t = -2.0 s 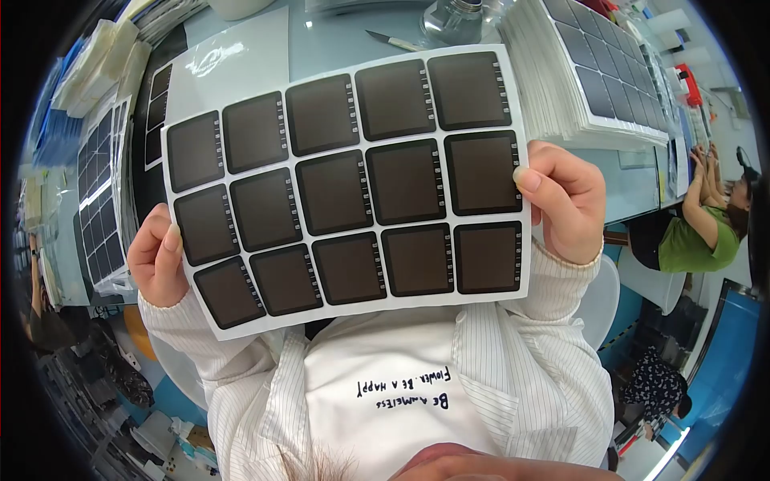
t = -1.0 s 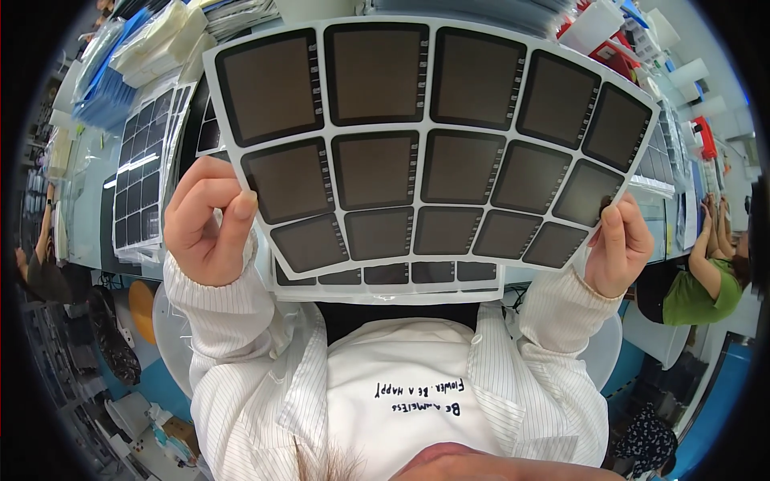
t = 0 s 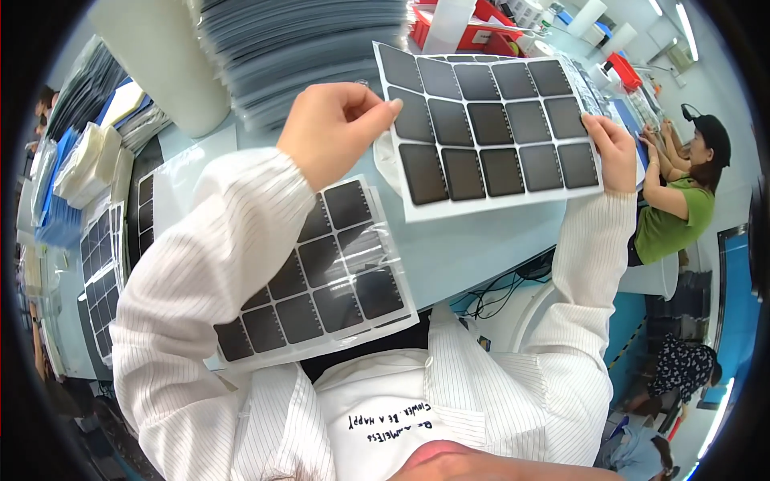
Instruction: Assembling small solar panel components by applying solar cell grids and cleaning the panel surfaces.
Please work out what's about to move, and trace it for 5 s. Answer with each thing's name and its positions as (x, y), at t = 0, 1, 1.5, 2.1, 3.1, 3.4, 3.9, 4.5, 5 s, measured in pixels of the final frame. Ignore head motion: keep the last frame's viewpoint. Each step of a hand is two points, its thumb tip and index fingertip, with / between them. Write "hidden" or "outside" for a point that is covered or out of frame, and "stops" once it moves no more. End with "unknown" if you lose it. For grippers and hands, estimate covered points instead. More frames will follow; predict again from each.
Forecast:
white sheet of dark square cells: (490, 124) (508, 100) (498, 102) stops
white sheet of dark square cells: (303, 274) (303, 274) (303, 274) (303, 274) (288, 269) (279, 282) (276, 280) (272, 282) (279, 290)
clear protective film: (306, 274) (306, 274) (306, 274) (306, 274) (310, 276) (205, 363) (215, 421) hidden hidden
left hand: (393, 112)/(377, 132) (373, 204)/(368, 171) (361, 220)/(355, 175) (355, 187)/(364, 173) (286, 308)/(287, 303) (154, 406)/(152, 401) (203, 453)/(206, 455) (189, 333)/(188, 339) (198, 320)/(196, 332)
right hand: (588, 123)/(581, 124) (572, 88)/(568, 94) (588, 113)/(589, 102) (381, 162)/(366, 147) (368, 173)/(373, 179) (371, 173)/(377, 177) (374, 167)/(379, 171) (386, 205)/(393, 215) (385, 258)/(396, 263)

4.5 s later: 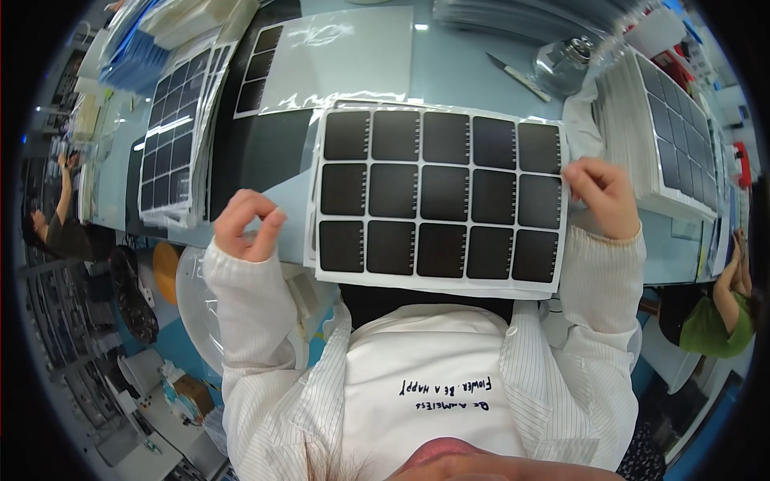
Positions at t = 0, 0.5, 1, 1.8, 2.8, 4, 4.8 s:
white sheet of dark square cells: (444, 194) (424, 203) (439, 227) (420, 239) (461, 218) (452, 186) (524, 135)
left hand: (275, 212)/(269, 218) (296, 200)/(285, 213) (285, 228)/(277, 241) (265, 240)/(260, 255) (291, 213)/(286, 233) (267, 175)/(260, 200) (277, 157)/(264, 170)
right hand: (571, 170)/(568, 182) (553, 222)/(557, 232) (589, 244)/(591, 255) (578, 258)/(583, 265) (615, 228)/(606, 243) (616, 196)/(610, 214) (669, 204)/(662, 212)

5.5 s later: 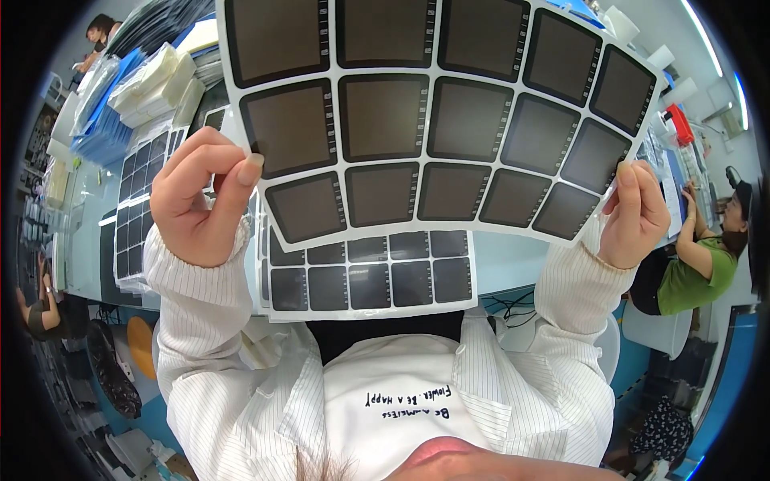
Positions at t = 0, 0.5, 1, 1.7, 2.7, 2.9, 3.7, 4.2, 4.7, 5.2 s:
white sheet of dark square cells: (467, 120) (568, 111) (582, 121) stops
white sheet of dark square cells: (368, 265) (368, 265) (368, 265) (368, 265) (384, 237) (379, 233) (371, 242) (379, 237) (370, 240) (342, 259)
clear protective film: (368, 265) (368, 265) (368, 265) (368, 265) (385, 236) (385, 229) (210, 360) (218, 376) hidden hidden
left hand: (256, 162)/(243, 171) (459, 91)/(439, 99) (534, 106)/(519, 114) (448, 195)/(454, 168) (444, 168)/(447, 162) (435, 167)/(439, 161) (130, 365)/(133, 363) (185, 398)/(186, 402) (200, 279)/(198, 280) (232, 257)/(231, 264)
right hand: (622, 169)/(616, 167) (664, 153)/(658, 147) (640, 117)/(640, 122) (633, 124)/(629, 128) (469, 165)/(467, 168) (453, 152)/(454, 173) (456, 157)/(457, 176) (467, 153)/(463, 170) (476, 206)/(475, 212) (447, 227)/(455, 234)

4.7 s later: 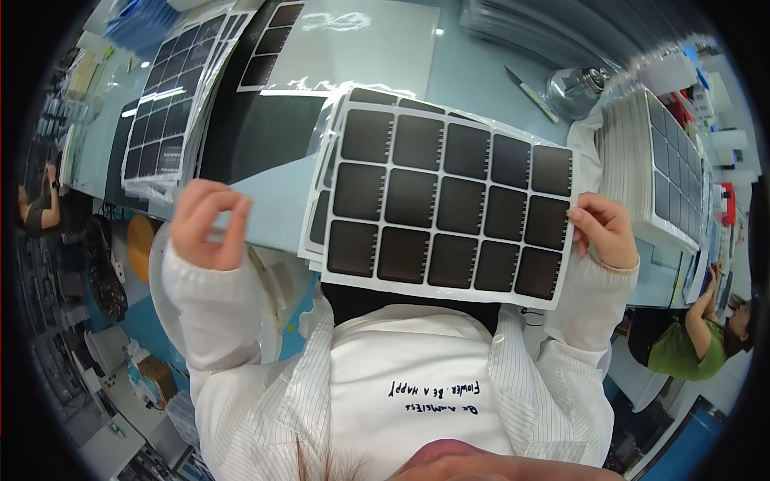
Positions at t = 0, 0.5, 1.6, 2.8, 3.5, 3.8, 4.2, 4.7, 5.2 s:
white sheet of dark square cells: (460, 204) (413, 211) (420, 248) (450, 251) (442, 235) (433, 232) (446, 215) (462, 207) (465, 209)
left hand: (234, 200)/(231, 200) (283, 179)/(279, 187) (276, 214)/(265, 232) (297, 211)/(287, 229) (291, 195)/(280, 219) (280, 195)/(269, 219) (290, 174)/(279, 200) (305, 165)/(294, 191) (307, 168)/(300, 190)
right hand: (574, 209)/(569, 214) (546, 222)/(548, 230) (568, 278)/(572, 292) (605, 275)/(597, 286) (600, 255)/(593, 271) (593, 254)/(587, 269) (601, 236)/(596, 251) (607, 221)/(600, 235) (606, 220)/(601, 233)

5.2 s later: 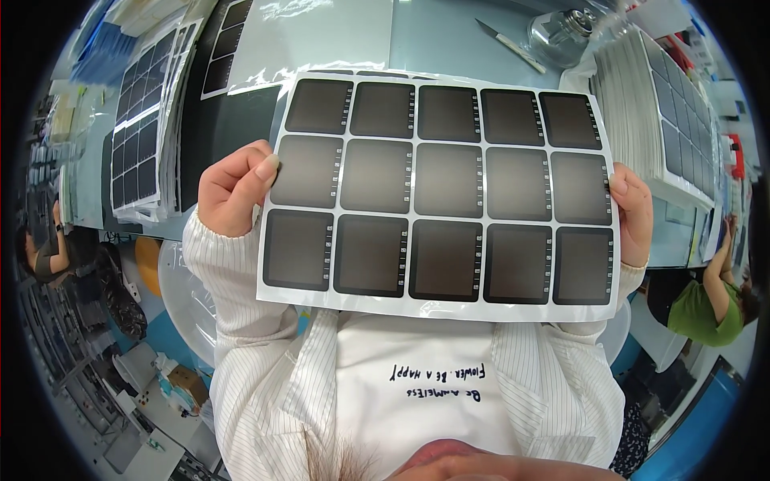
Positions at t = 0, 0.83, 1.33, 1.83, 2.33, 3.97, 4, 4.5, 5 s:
white sheet of dark square cells: (449, 180) (474, 157) (511, 152) (637, 131) (685, 152) (686, 124) stops
white sheet of dark square cells: (485, 184) (485, 184) (485, 184) (485, 184) (485, 184) (485, 184) (485, 184) (485, 184) (453, 182)
left hand: (269, 164)/(268, 187) (248, 182)/(240, 191) (235, 166)/(229, 177) (228, 97)/(226, 113) (610, 62)/(568, 64) (525, 143)/(545, 106) (527, 144)/(545, 107) (540, 128)/(547, 116) (514, 146)/(529, 146)
right hand: (613, 181)/(608, 197) (640, 211)/(626, 211) (660, 215)/(645, 213) (717, 217)/(703, 213) (734, 197)/(725, 189) (743, 177)/(738, 173) (746, 185)/(742, 178) (591, 136)/(593, 132) (553, 104)/(546, 116)

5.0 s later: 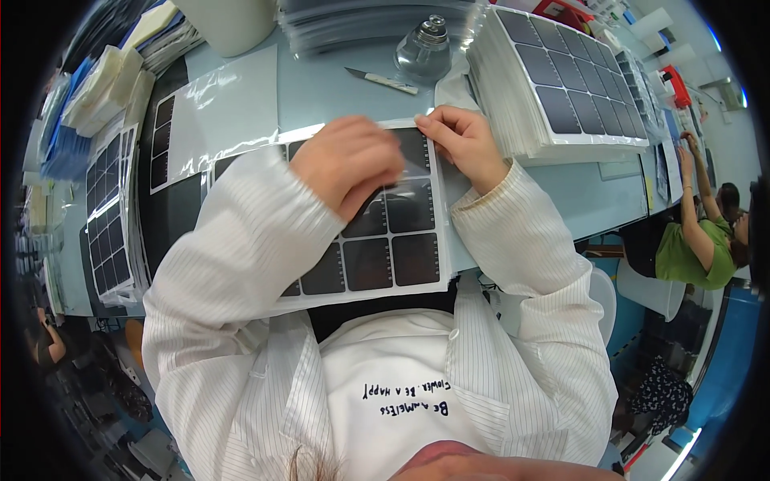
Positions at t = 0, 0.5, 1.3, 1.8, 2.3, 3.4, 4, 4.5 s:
white sheet of dark square cells: (342, 221) (322, 214) (320, 215) (310, 225) (301, 234) (322, 246) (329, 235) (323, 226)
clear protective film: (351, 219) (195, 335) (202, 352) hidden hidden hidden hidden hidden
left hand: (381, 175)/(387, 171) (124, 370)/(121, 361) (132, 326)/(134, 324) (202, 245)/(205, 247) (192, 251)/(196, 265) (195, 276)/(196, 294) (200, 268)/(201, 288) (190, 256)/(196, 275)
right hand: (422, 120)/(421, 134) (434, 118)/(434, 133) (449, 126)/(441, 129) (437, 165)/(433, 160) (422, 198)/(424, 190) (467, 197)/(482, 207) (481, 171)/(487, 187) (468, 155)/(476, 173)

